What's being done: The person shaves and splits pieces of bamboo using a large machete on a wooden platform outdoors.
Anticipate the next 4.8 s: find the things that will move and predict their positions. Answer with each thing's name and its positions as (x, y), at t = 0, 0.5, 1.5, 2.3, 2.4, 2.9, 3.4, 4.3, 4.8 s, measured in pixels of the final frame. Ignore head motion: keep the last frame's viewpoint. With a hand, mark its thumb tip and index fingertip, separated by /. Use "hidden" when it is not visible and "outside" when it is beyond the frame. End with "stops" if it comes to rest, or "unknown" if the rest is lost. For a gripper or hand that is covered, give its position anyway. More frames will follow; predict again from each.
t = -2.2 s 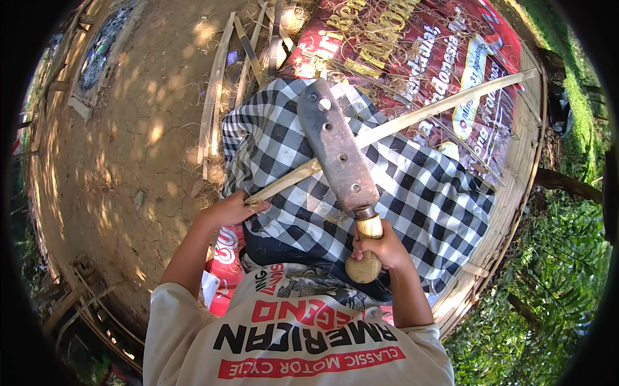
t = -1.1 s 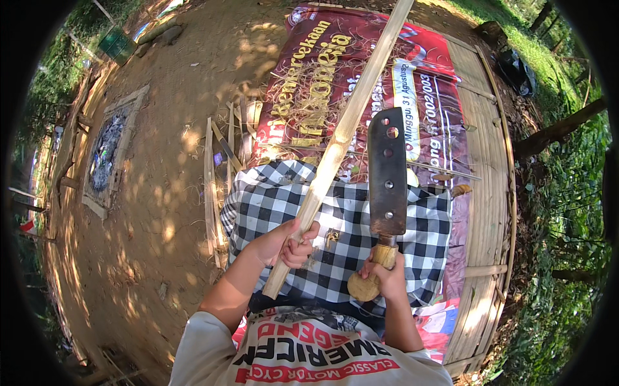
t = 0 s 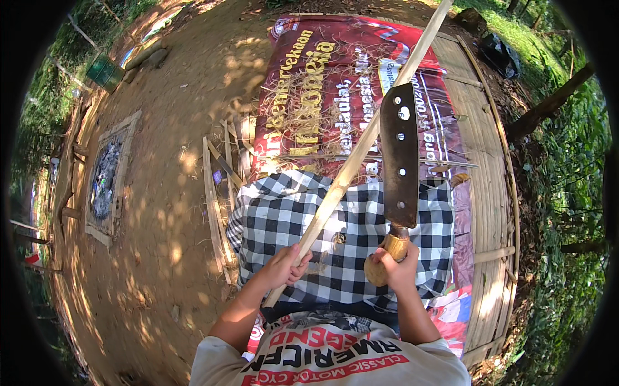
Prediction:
machete with wooden handle: (400, 186) (395, 191) (430, 218) (486, 215) (489, 209) (503, 193) (401, 164) (295, 224) (294, 221)
long bamboo strip: (356, 159) (328, 146) (251, 239) (305, 235) (304, 233) (315, 229) (308, 193) stops
left hand: (295, 240)/(302, 264) (297, 243)/(301, 256) (325, 233)/(338, 232) (257, 242)/(249, 219) (241, 245)/(234, 226) (257, 253)/(250, 252) (265, 254)/(263, 260) (270, 263)/(270, 275) (269, 260)/(270, 274)
right hand: (378, 250)/(382, 250) (371, 252)/(376, 251) (399, 252)/(398, 244) (457, 232)/(453, 228) (462, 225)/(457, 220) (480, 201)/(479, 200) (391, 225)/(400, 218) (336, 212)/(335, 210) (348, 229)/(337, 211)

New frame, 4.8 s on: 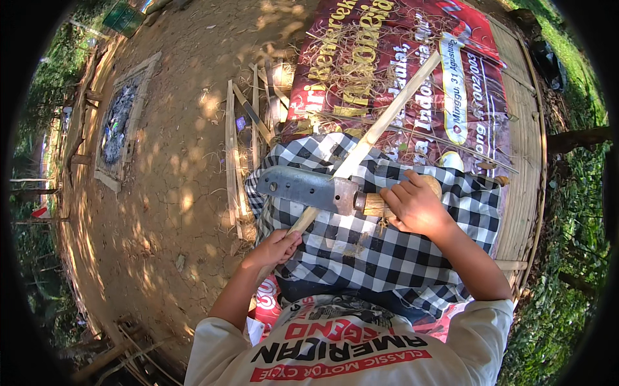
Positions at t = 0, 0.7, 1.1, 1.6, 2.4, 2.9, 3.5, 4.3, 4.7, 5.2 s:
machete with wooden handle: (337, 195) (342, 190) (322, 196) (305, 204) (330, 184) (328, 181) (371, 146) (394, 127) (325, 194) (319, 195)
long bamboo strip: (350, 164) (354, 164) (339, 163) (336, 161) (339, 157) (341, 157) (341, 155) (338, 153) (326, 153) (325, 158)
left hand: (297, 232)/(296, 247) (299, 231)/(297, 246) (297, 231)/(295, 246) (298, 228)/(292, 244) (300, 225)/(293, 242) (301, 226)/(295, 242) (300, 224)/(291, 243) (290, 217)/(278, 238) (284, 217)/(275, 242) (283, 215)/(274, 240)
right hand: (394, 214)/(389, 193) (401, 190)/(400, 182) (387, 203)/(389, 197) (361, 229)/(366, 212) (372, 223)/(389, 205) (366, 219)/(383, 200) (398, 194)/(413, 178) (426, 176)/(430, 162) (380, 221)/(385, 199) (363, 214)/(375, 190)

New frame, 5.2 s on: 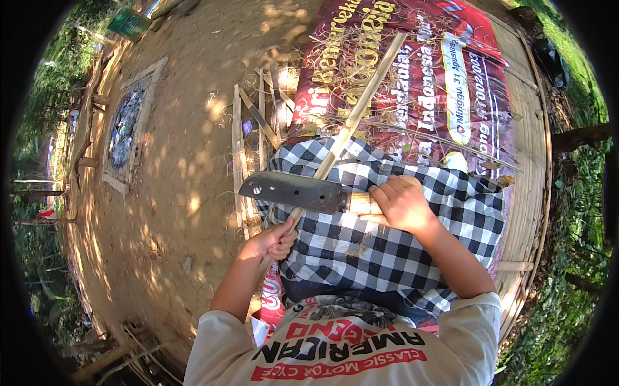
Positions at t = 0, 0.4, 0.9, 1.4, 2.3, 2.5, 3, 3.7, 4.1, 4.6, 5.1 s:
machete with wooden handle: (323, 197) (318, 191) (312, 200) (337, 176) (344, 173) (359, 161) (444, 101) (338, 191) (353, 186) (430, 148) (420, 169)
long bamboo strip: (330, 160) (329, 158) (331, 161) (340, 153) (342, 149) (355, 139) (349, 148) (325, 166) (344, 161) (350, 175) (364, 191)
left hand: (288, 217)/(279, 241) (293, 218)/(282, 241) (294, 217)/(284, 240) (295, 218)/(283, 241) (294, 220)/(282, 241) (297, 216)/(283, 236) (296, 218)/(282, 238) (276, 257)/(271, 273) (281, 254)/(273, 270) (276, 258)/(269, 267) (275, 249)/(266, 256)
right hand: (367, 216)/(379, 192) (363, 216)/(377, 193) (357, 214)/(370, 194) (378, 198)/(392, 175) (385, 194)/(398, 175) (390, 193)/(407, 173) (453, 143)/(468, 146) (376, 215)/(394, 199) (393, 216)/(411, 199) (455, 210)/(442, 218) (431, 246)/(432, 232)

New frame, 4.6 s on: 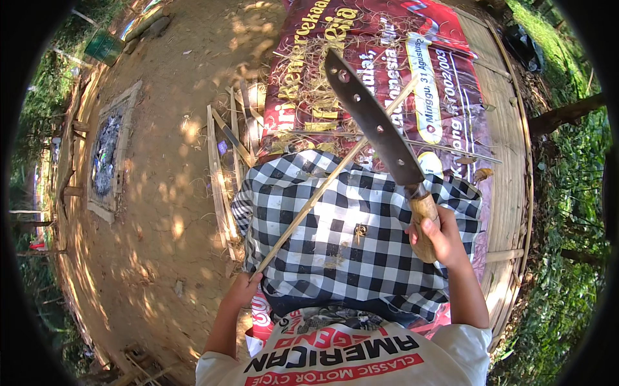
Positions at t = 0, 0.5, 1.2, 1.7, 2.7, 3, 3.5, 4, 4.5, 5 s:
machete with wooden handle: (395, 154) (387, 176) (410, 190) (393, 189) (397, 183) (405, 171) (390, 183) (383, 200) (382, 206) (399, 191)
long bamboo strip: (324, 186) (340, 201) (332, 202) (333, 195) (333, 194) (335, 194) (335, 195) (337, 202) (335, 202) (335, 193)
left hand: (260, 275)/(255, 284) (258, 267)/(250, 274) (256, 271)/(253, 274) (258, 271)/(254, 273) (257, 267)/(254, 268) (257, 266)/(255, 268) (259, 264)/(256, 265) (255, 259)/(250, 260) stops
right hand: (425, 214)/(414, 223) (406, 251)/(406, 238) (410, 269)/(411, 253) (398, 268)/(397, 254) (405, 265)/(400, 248) (404, 260)/(399, 243) (391, 268)/(386, 254) (392, 275)/(390, 260) (392, 277)/(391, 264) (405, 269)/(402, 255)

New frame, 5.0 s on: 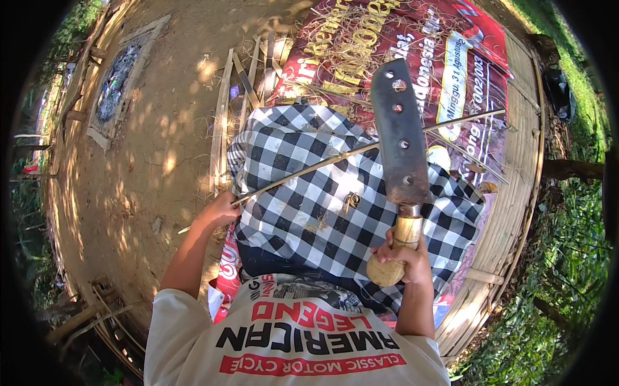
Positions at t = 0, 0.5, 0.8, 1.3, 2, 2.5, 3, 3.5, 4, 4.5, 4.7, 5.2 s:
machete with wooden handle: (405, 170) (384, 177) (390, 175) (373, 180) (469, 163) (431, 167) (388, 179) (393, 168) (431, 163) (428, 164) (370, 180) (403, 172)
long bamboo strip: (337, 159) (340, 159) (338, 157) (334, 153) (337, 160) (341, 159) (330, 168) (340, 160) (344, 159) (345, 155) (335, 161) (349, 154)
left hand: (238, 208)/(233, 208) (240, 209)/(235, 208) (242, 210)/(237, 209) (239, 210)/(234, 200) (236, 206)/(231, 193) (239, 204)/(232, 195) (235, 203)/(231, 198) (238, 205)/(237, 199) (241, 204)/(238, 199) (243, 206)/(238, 197) (239, 208)/(234, 199) (242, 206)/(236, 204)
right hand: (390, 254)/(390, 238) (368, 260)/(366, 245) (376, 262)/(375, 248) (366, 258)/(368, 251) (431, 240)/(434, 227) (402, 248)/(404, 232) (381, 256)/(383, 240) (391, 254)/(389, 237) (415, 247)/(415, 231) (400, 248)/(401, 231) (370, 260)/(366, 246) (398, 250)/(391, 236)

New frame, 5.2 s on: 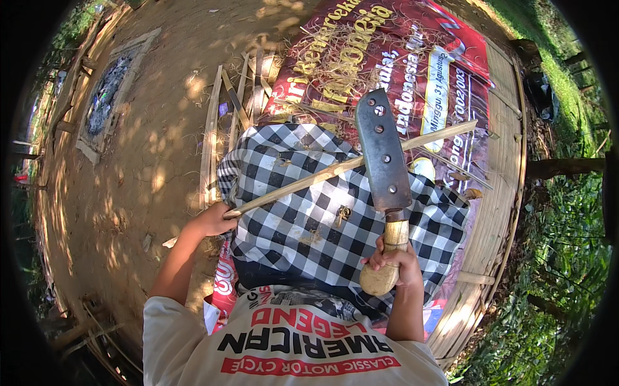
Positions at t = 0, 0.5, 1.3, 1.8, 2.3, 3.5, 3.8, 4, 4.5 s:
machete with wooden handle: (390, 184) (425, 172) (352, 191) (436, 181) (440, 176) (439, 166) (430, 166) (447, 163) (428, 169)
long bamboo strip: (337, 170) (332, 168) (310, 166) (332, 174) (329, 165) (329, 184) (322, 179) (329, 179) (330, 184)
left hand: (235, 223)/(229, 222) (246, 213)/(236, 223) (246, 216)/(241, 222) (246, 228)/(239, 217) (246, 230)/(236, 228) (239, 224)/(232, 215) stops
right hand: (389, 257)/(382, 245) (399, 233)/(410, 216) (365, 255)/(367, 236) (405, 231)/(417, 222) (412, 225)/(423, 218) (428, 216)/(434, 202) (424, 217)/(428, 199) (431, 216)/(434, 201) (430, 220)/(433, 203)

